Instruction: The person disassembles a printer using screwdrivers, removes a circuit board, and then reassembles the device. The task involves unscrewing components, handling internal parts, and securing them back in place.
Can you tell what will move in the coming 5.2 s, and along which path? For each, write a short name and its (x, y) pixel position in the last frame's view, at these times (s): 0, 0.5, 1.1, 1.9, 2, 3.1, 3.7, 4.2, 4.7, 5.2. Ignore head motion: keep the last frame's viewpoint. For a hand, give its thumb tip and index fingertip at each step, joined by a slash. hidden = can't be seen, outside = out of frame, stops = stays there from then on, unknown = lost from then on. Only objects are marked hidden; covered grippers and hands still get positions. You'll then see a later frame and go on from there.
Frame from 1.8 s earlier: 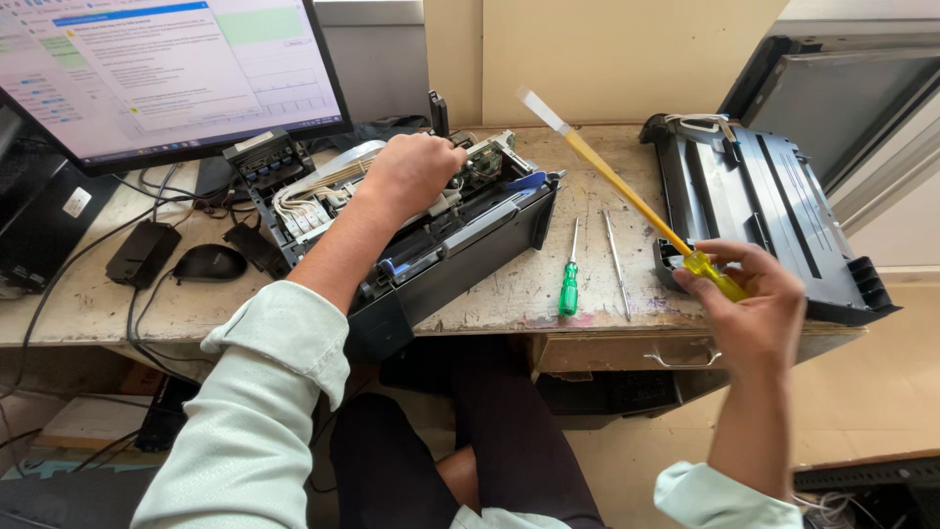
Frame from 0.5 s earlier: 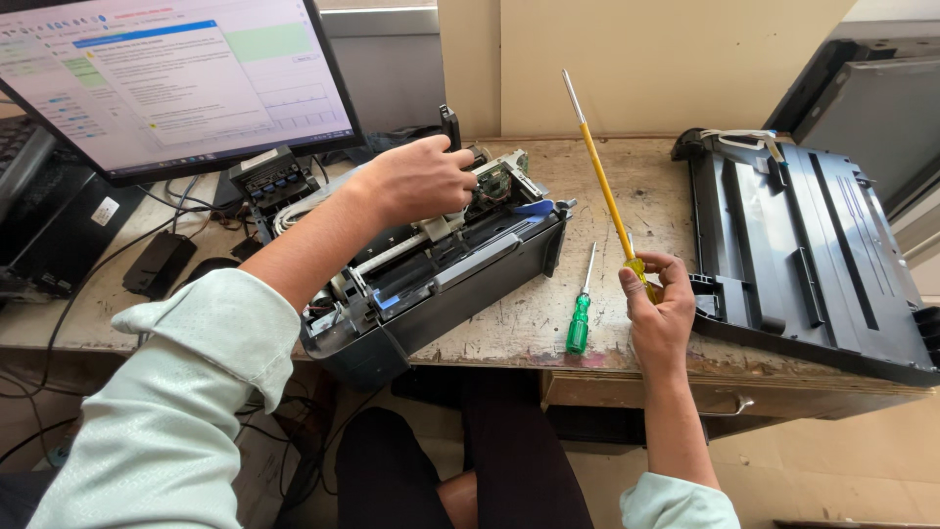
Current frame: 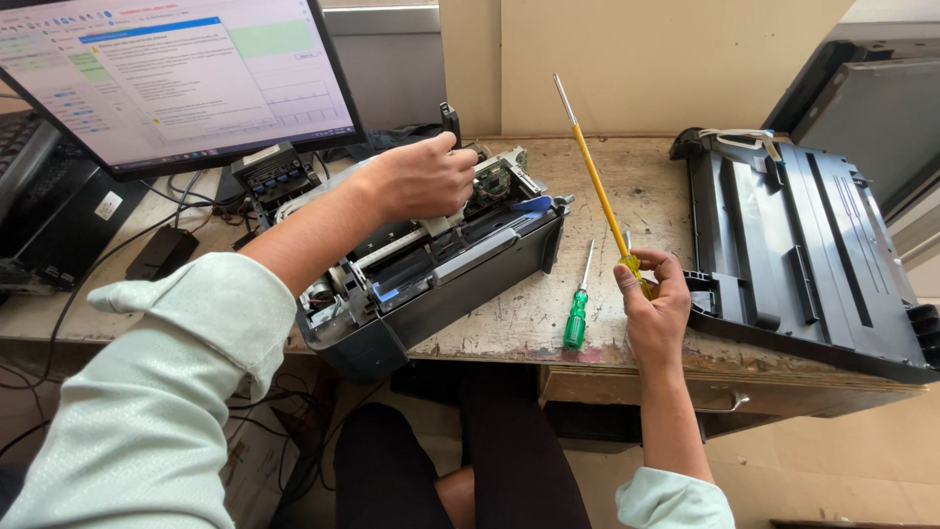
long yellow screwdriver: (604, 200) (605, 205) (592, 258) (579, 255) (576, 256) (568, 259) (574, 255) (567, 257) (645, 198) (609, 212)
left hand: (451, 189)/(430, 187) (447, 186)/(439, 186) (447, 195)/(454, 192) (442, 187)/(453, 196) (442, 187)/(454, 195) (438, 185)/(450, 191) (441, 186)/(451, 192) (442, 184)/(451, 192) (441, 190)/(442, 195) (192, 300)/(187, 301)
right hand: (618, 267)/(631, 256) (618, 272)/(629, 260) (644, 305)/(657, 274) (624, 289)/(635, 264) (622, 291)/(633, 266) (603, 300)/(627, 269) (626, 289)/(636, 270) (607, 289)/(612, 261) (657, 284)/(670, 271) (632, 285)/(640, 278)

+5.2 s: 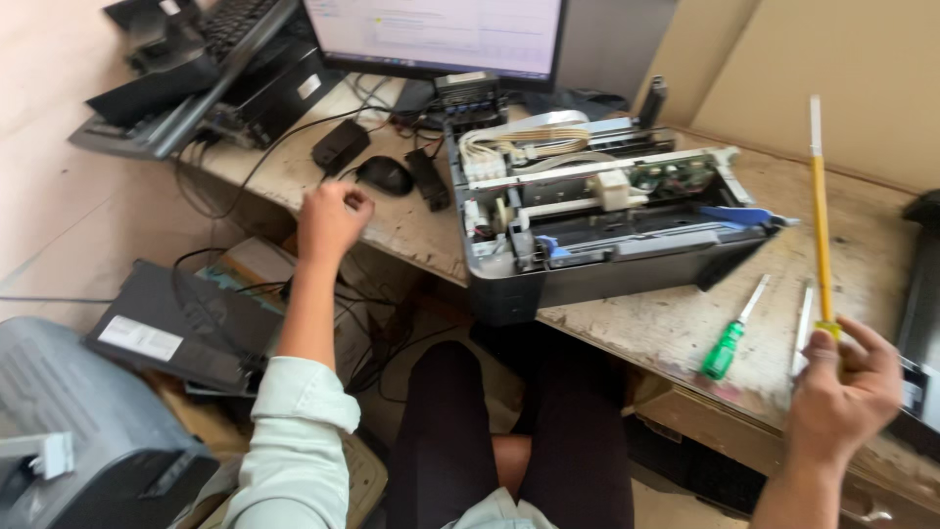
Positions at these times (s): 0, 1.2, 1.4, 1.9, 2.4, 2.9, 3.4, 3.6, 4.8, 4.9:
long yellow screwdriver: (822, 242) (799, 287) (799, 278) (848, 266) (854, 259) (822, 231) (818, 236) (808, 234) (842, 281) (833, 279)
left hand: (370, 200)/(364, 200) (661, 273)/(646, 228) (682, 268)/(663, 223) (791, 236)/(736, 238) (790, 228)/(731, 235) (858, 294)/(913, 264) (867, 299)/(865, 296) (866, 295)/(858, 295) (749, 152)/(757, 159) (749, 153)/(757, 154)
right hand: (820, 330)/(832, 325) (830, 354)/(855, 341) (853, 348)/(840, 339) (908, 341)/(910, 322) (915, 326)/(939, 295) (912, 326)/(913, 323) (914, 342)/(934, 331) (895, 345)/(936, 333) (887, 351)/outside (893, 349)/(918, 328)

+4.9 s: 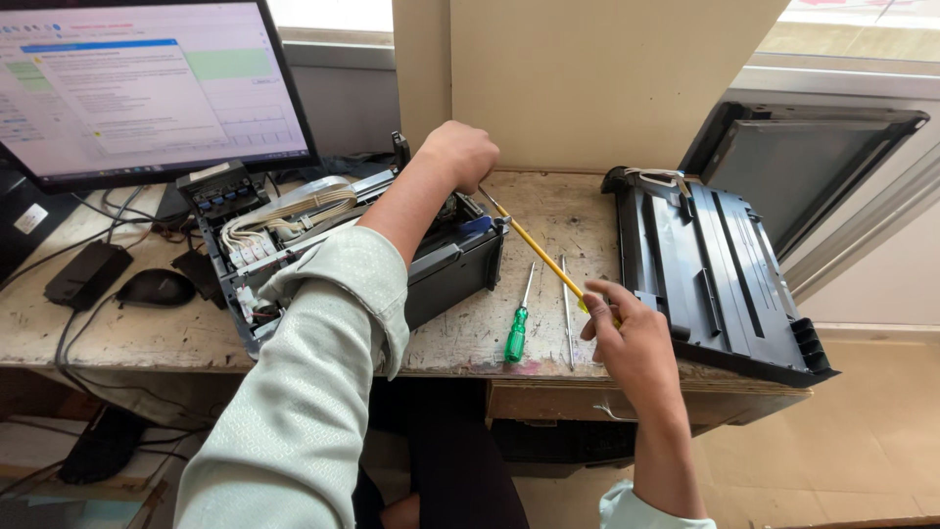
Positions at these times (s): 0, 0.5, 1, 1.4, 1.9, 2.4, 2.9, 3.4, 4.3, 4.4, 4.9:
long yellow screwdriver: (548, 260) (553, 264) (556, 230) (542, 243) (518, 278) (489, 256) stops
left hand: (462, 181)/(469, 180) (461, 174)/(466, 175) (479, 173)/(472, 173) (263, 217)/(257, 214) (131, 330)/(125, 322) (127, 326)/(122, 329) (134, 324)/(130, 327) (133, 322)/(130, 324) (127, 317)/(121, 319) (120, 312)/(116, 315) (345, 300)/(322, 279)
right hand: (584, 301)/(597, 279) (587, 311)/(597, 299) (576, 297)/(585, 290) (560, 309)/(562, 301) (542, 321)/(542, 317) (474, 199)/(465, 185) (471, 183)/(470, 181) (478, 186)/(478, 182) (476, 186)/(472, 185) stops

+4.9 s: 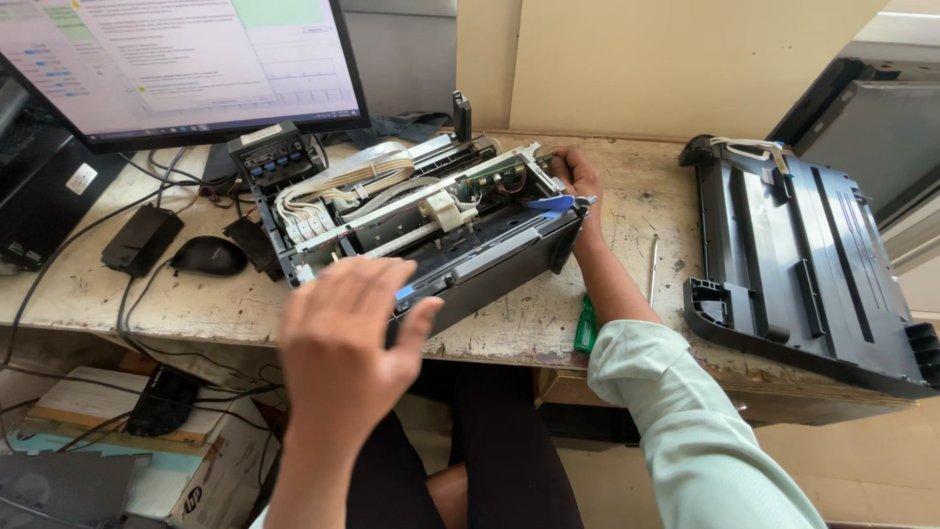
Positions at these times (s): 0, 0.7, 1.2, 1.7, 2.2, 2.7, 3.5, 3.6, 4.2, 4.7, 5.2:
green circuit board: (501, 179) (500, 176) (502, 173) (522, 166) (538, 172) (525, 169) (605, 144) (611, 142) (595, 302) (590, 318) (576, 303)
left hand: (434, 296)/(405, 268) (461, 288)/(439, 269) (474, 281)/(443, 272) (512, 170)/(504, 162) (526, 158)/(517, 149) (526, 127)/(498, 125) (433, 295)/(420, 271) (433, 295)/(420, 271) (513, 376)/(496, 341) (541, 306)/(551, 316) (534, 297)/(546, 308)
right hand: (554, 156)/(550, 158) (552, 158)/(549, 153) (552, 154)/(548, 153) (559, 150)/(549, 156) (570, 147)/(559, 150) (574, 148)/(564, 151) (661, 131)/(648, 135) (670, 126)/(656, 130) (665, 265)/(657, 268) (681, 301)/(631, 291) (628, 303)/(620, 274)

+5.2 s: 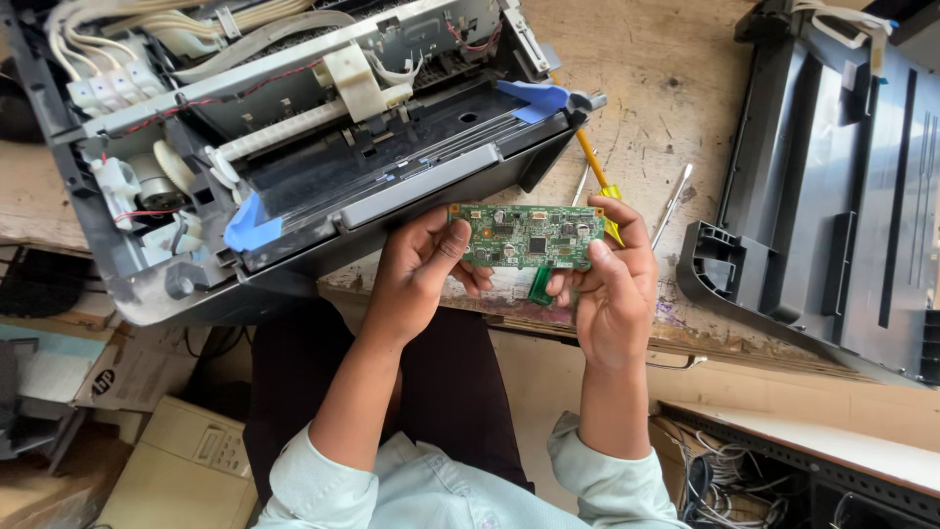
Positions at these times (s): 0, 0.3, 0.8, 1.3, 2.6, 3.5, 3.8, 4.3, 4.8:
right hand: (598, 246)/(597, 200) (597, 247)/(599, 201) (626, 250)/(602, 208) stops

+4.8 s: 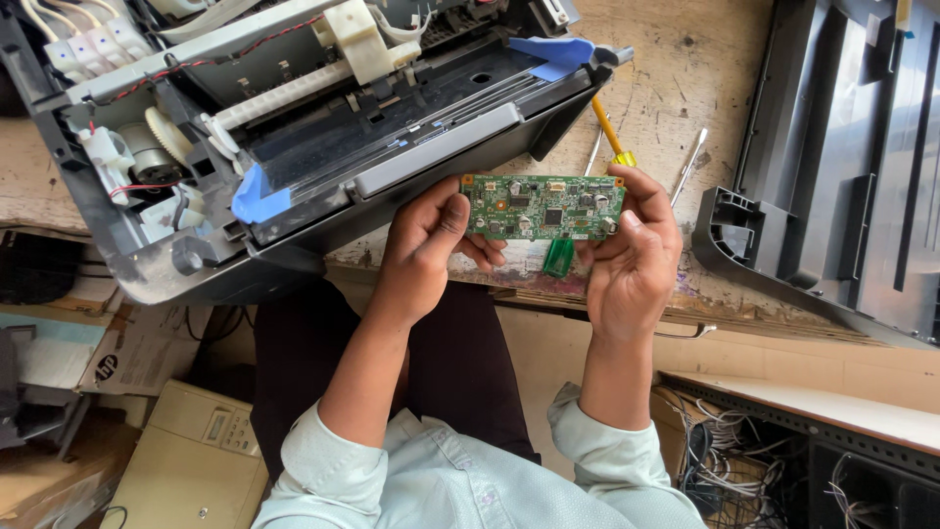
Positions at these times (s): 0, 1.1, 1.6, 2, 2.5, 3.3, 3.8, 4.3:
green circuit board: (540, 207) (533, 230) (533, 237) (533, 240) (535, 245) (416, 332) outside outside
left hand: (463, 195)/(497, 206) (456, 275)/(475, 193) (460, 279)/(478, 203) (477, 271)/(479, 213) (486, 256)/(475, 232) (366, 413)/(345, 342) outside outside
right hand: (635, 215)/(620, 169) (593, 258)/(610, 217) (593, 249)/(649, 206) (592, 248)/(651, 225) (594, 249)/(652, 239) (489, 302)/(485, 288) (184, 411)/(154, 388) (238, 345)/(237, 334)

